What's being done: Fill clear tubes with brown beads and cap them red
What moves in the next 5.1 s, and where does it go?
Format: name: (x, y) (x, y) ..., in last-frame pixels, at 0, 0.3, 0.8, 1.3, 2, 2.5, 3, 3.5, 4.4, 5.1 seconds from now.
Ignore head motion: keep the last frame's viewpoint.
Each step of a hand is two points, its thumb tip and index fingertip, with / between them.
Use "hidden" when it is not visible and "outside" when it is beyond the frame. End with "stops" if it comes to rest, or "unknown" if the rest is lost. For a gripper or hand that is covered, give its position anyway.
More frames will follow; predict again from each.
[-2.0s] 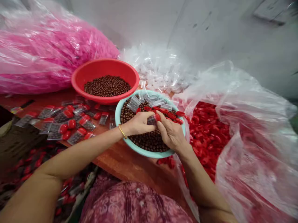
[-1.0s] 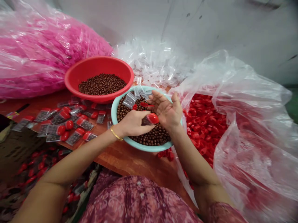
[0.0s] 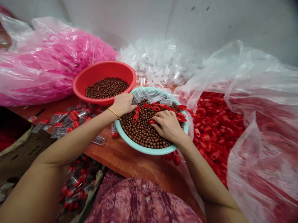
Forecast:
clear plastic tube: (133, 102) (136, 112) (140, 124) (154, 116) (153, 112) (151, 117) (150, 116) (151, 115) (152, 122) hidden
red plastic cap: (152, 122) (161, 111) (170, 107) (170, 111) (169, 116) (163, 109) (163, 113) (156, 111) (158, 122) hidden
left hand: (137, 106)/(131, 102) (135, 115)/(137, 113) (137, 124)/(135, 124) (154, 121)/(156, 120) (158, 120)/(157, 114) (153, 123)/(154, 121) (151, 124)/(154, 120) (153, 123)/(156, 117) (153, 131)/(150, 128) unknown
right hand: (151, 123)/(151, 121) (161, 114)/(159, 111) (169, 109)/(165, 108) unknown

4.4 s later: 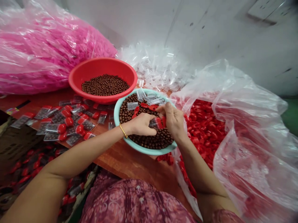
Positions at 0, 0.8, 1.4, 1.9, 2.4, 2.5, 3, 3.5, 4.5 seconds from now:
clear plastic tube: (132, 106) (132, 106) (134, 106) (135, 113) (151, 120) (151, 119) (156, 115) (153, 116) (149, 119)
red plastic cap: hidden (145, 105) (149, 115) (164, 111) (166, 110) (166, 109) (168, 111) (159, 113) (153, 116)
right hand: (167, 104)/(154, 110) (148, 111)/(144, 108) (153, 118)/(151, 117) (164, 117)/(164, 114) (165, 116)/(166, 112) (166, 116)/(166, 112) (170, 116)/(167, 112) (161, 119)/(156, 108) (156, 120)/(150, 115)

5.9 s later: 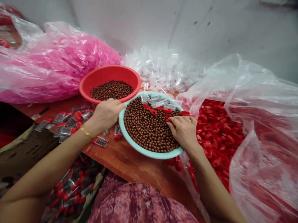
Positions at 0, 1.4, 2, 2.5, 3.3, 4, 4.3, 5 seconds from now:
clear plastic tube: hidden (157, 119) (153, 115) (156, 115) (164, 121) (160, 123) (161, 123) (159, 129)
red plastic cap: (168, 120) (176, 121) (161, 129) (173, 112) (169, 116) (164, 119) (165, 121) (164, 129)
left hand: (121, 109)/(122, 109) (157, 125)/(159, 120) (154, 121)/(156, 117) (155, 121)/(159, 117) (164, 128)/(168, 123) (160, 129)/(158, 127) (162, 130)/(160, 128) (160, 135)/(159, 132)
right hand: (168, 121)/(169, 120) (172, 123)/(172, 116) (162, 131)/(161, 131) (165, 114)/(165, 114) (172, 115)/(164, 113) (165, 123)/(159, 115) (171, 120)/(162, 116) (170, 105)/(151, 101)

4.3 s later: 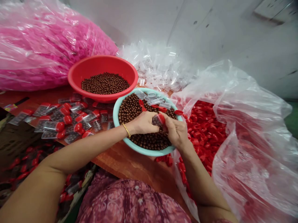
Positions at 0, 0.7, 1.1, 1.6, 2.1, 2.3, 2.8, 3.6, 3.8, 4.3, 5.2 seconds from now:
clear plastic tube: (157, 121) (155, 127) (88, 117) hidden hidden hidden hidden hidden hidden hidden hidden
red plastic cap: (162, 119) (160, 127) (93, 112) hidden hidden hidden hidden hidden hidden hidden hidden
clear plastic tube: (140, 95) (140, 95) (140, 95) (140, 95) (144, 93) (137, 96) (146, 117) (156, 121) (154, 121) (153, 121) (152, 121)
red plastic cap: hidden hidden (171, 120) (160, 117) (164, 114) (166, 114) (168, 113) (170, 114) (164, 115) (166, 117) (156, 117)
left hand: (157, 128)/(155, 126) (155, 133)/(154, 130) (98, 117)/(93, 116) (127, 101)/(124, 103) (140, 94)/(139, 95) (135, 99)/(131, 101) (144, 121)/(144, 121) (159, 128)/(158, 124) (158, 126)/(157, 125) (156, 125)/(156, 124) (157, 127)/(153, 124)
right hand: (168, 119)/(158, 114) (169, 103)/(149, 97) (175, 116)/(175, 114) (165, 119)/(163, 119) (166, 118)/(163, 116) (167, 117)/(164, 116) (167, 117)/(164, 115) (164, 118)/(164, 114) (159, 121)/(158, 115) (158, 121)/(159, 119) (157, 120)/(153, 109)

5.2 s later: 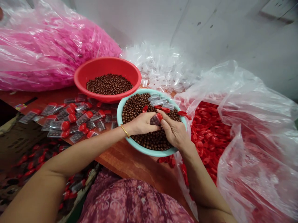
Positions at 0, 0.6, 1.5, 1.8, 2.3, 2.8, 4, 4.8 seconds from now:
clear plastic tube: (155, 121) (156, 127) (107, 112) hidden hidden hidden hidden hidden
red plastic cap: (159, 117) (161, 127) (110, 108) hidden hidden hidden hidden hidden
clear plastic tube: hidden hidden (155, 95) (155, 95) (155, 95) (150, 95) (157, 116) (154, 121)
red plastic cap: hidden hidden (163, 108) (160, 107) (164, 112) (169, 109) (173, 108) (165, 112)
left hand: (161, 127)/(156, 124) (157, 134)/(153, 132) (112, 112)/(107, 111) (103, 110)/(101, 105) (149, 88)/(156, 87) (148, 99)/(152, 92) (159, 123)/(163, 120) (156, 125)/(157, 126)
right hand: (160, 121)/(156, 109) (180, 104)/(157, 102) (170, 109)/(169, 106) (164, 111)/(163, 109) (166, 117)/(164, 115) (170, 114)/(169, 114) (172, 114)/(173, 113) (161, 120)/(157, 113)

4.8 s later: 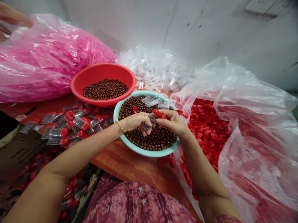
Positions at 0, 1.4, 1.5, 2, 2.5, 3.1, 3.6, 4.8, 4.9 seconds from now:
red plastic cap: (158, 113) (154, 108) (153, 107) (154, 111) (151, 118) (151, 119) (151, 113) stops
left hand: (151, 126)/(152, 127) (150, 126)/(152, 125) (151, 128)/(150, 128) (152, 128)/(153, 125) (151, 130)/(150, 128) (151, 131)/(148, 132) (156, 129)/(152, 127) (152, 113)/(157, 111) (152, 114)/(155, 111)
right hand: (155, 121)/(152, 115) (154, 112)/(148, 113) (153, 112)/(147, 113) (153, 116)/(148, 114) (153, 119)/(147, 115) (151, 127)/(147, 115) (148, 114)/(145, 107) (142, 126)/(152, 109) (143, 126)/(151, 110)

